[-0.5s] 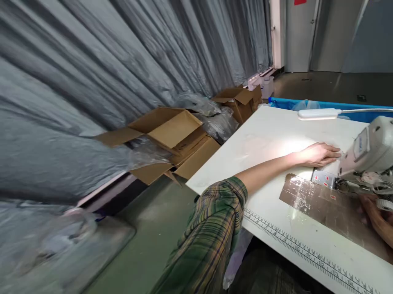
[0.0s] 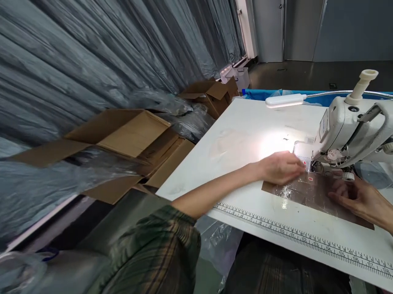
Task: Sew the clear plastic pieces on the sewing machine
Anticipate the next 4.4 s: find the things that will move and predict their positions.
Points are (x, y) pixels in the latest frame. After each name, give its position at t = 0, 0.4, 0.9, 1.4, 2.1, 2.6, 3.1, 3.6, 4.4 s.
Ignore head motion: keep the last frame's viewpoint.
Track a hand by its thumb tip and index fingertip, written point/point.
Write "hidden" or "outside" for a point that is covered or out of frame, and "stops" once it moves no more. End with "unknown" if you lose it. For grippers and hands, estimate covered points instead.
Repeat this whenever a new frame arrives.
clear plastic piece: (314, 185) (321, 188) (293, 186) stops
left hand: (300, 174)/(305, 176) (300, 201)/(306, 192) (294, 179)/(293, 170) (292, 173)/(286, 156) (286, 170)/(286, 159) stops

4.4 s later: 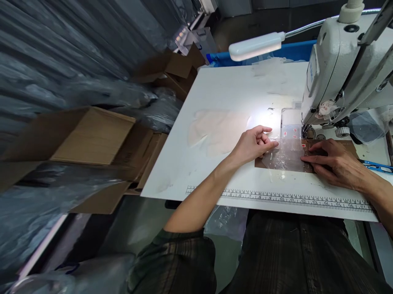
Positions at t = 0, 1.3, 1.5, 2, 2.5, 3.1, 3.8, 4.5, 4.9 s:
clear plastic piece: (287, 154) (293, 155) (293, 155) (293, 154) (294, 154) (296, 155) (295, 154) (294, 148) (294, 142)
left hand: (275, 142)/(273, 132) (296, 144)/(303, 135) (296, 145)/(304, 135) (298, 146)/(302, 135) (298, 147)/(303, 135) (301, 148)/(297, 149) (298, 152)/(298, 144) (294, 156)/(292, 154) (294, 154)/(295, 149)
right hand: (312, 163)/(299, 160) (310, 156)/(301, 150) (311, 156)/(300, 151) (311, 156)/(301, 152) (312, 155)/(301, 152) (313, 154)/(301, 151) (311, 154)/(301, 148) (309, 152)/(300, 143) (309, 152)/(301, 143)

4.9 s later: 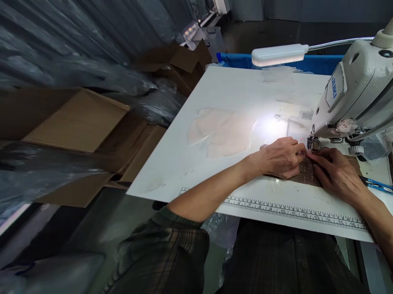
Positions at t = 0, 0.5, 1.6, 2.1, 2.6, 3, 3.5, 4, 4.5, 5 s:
clear plastic piece: (300, 152) (300, 145) (299, 136) (298, 133) (303, 123) (292, 87) hidden hidden hidden hidden
left hand: (298, 164)/(299, 159) (297, 160)/(302, 154) (298, 156)/(304, 146) (299, 153)/(305, 143) (300, 135)/(305, 122) (301, 91)/(297, 96) (291, 114)/(298, 106) (277, 109)/(275, 113) (280, 110)/(280, 100) (249, 105)/(247, 103)
right hand: (314, 164)/(306, 154) (316, 162)/(306, 153) (327, 143)/(327, 154) (328, 150)/(331, 154) (330, 152)/(328, 153) (329, 151)/(325, 152) (324, 155)/(317, 148) stops

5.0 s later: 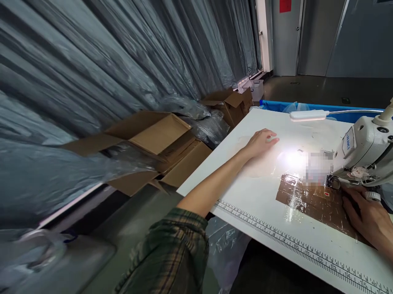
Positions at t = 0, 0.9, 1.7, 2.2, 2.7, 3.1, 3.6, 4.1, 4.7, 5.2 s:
clear plastic piece: (263, 155) (265, 163) (291, 215) (322, 222) (328, 201) (326, 200) (326, 205) (328, 204) (326, 192) (323, 193)
left hand: (278, 140)/(277, 138) (264, 157)/(260, 160) (284, 202)/(274, 206) (329, 219)/(323, 196) (316, 177)/(309, 177) (311, 168)/(304, 172) (320, 199)/(323, 186) (321, 208)/(324, 200) (314, 167)/(314, 165) (315, 166)/(323, 166)

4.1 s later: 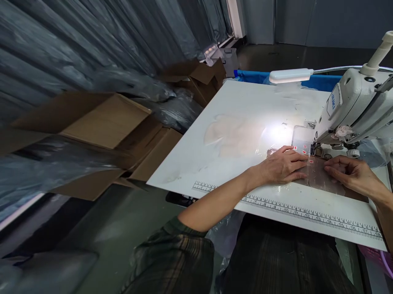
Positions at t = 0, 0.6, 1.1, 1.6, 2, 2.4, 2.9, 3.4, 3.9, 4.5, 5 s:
clear plastic piece: (312, 170) (310, 160) (307, 161) (294, 167) (295, 167) (295, 167) (299, 166) (301, 165) (298, 168) stops
left hand: (306, 175)/(308, 168) (298, 138)/(298, 137) (299, 137)/(306, 137) (297, 146)/(298, 158) (292, 161)/(295, 147) (290, 157)/(290, 143) (293, 159)/(292, 146) (292, 161)/(293, 148) (291, 159)/(291, 148) (294, 159)/(290, 148) (294, 156)/(290, 146)
right hand: (323, 168)/(324, 167) (323, 174)/(324, 171) (327, 171)/(327, 172) (295, 161)/(294, 159) (312, 177)/(302, 167) (318, 166)/(306, 159) (316, 166)/(305, 156) (321, 167)/(309, 158) (317, 170)/(307, 164) (327, 167)/(313, 160) (319, 178)/(306, 174)

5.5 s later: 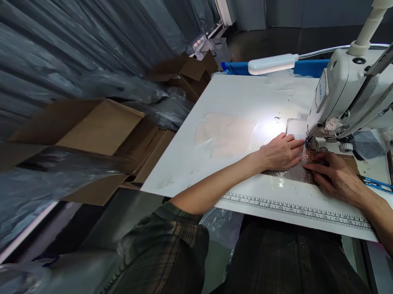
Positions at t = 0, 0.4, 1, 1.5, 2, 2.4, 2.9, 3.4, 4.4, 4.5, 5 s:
clear plastic piece: (296, 166) (295, 165) (295, 165) (297, 166) (298, 166) (297, 161) (298, 157) (295, 150) (299, 152) stops
left hand: (301, 157)/(304, 150) (301, 153)/(305, 143) (300, 153)/(305, 142) (303, 154)/(304, 143) (300, 164)/(300, 163) (301, 163)/(301, 154) (303, 155)/(303, 145) (297, 142)/(297, 139) (300, 159)/(299, 160) (301, 163)/(302, 158) (304, 158)/(303, 160)
right hand: (314, 170)/(303, 166) (312, 166)/(303, 159) (313, 166)/(303, 160) (314, 165)/(302, 158) (315, 166)/(304, 159) (312, 163)/(305, 153) (312, 162)/(304, 154) (329, 149)/(324, 155) (309, 162)/(305, 162) (309, 162)/(304, 162) (325, 150)/(320, 154)

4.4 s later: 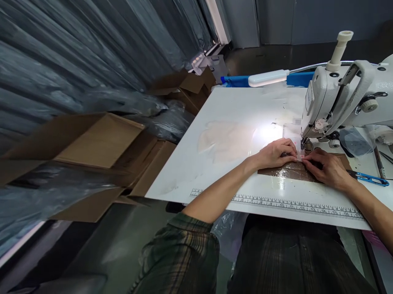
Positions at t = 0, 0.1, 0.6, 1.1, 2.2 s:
clear plastic piece: (295, 153) (293, 154) (294, 152) (294, 151) (292, 143)
right hand: (304, 160)/(301, 161) (305, 160)/(301, 162) (318, 149)/(315, 154) (310, 161)/(301, 155) (307, 160)/(301, 153)

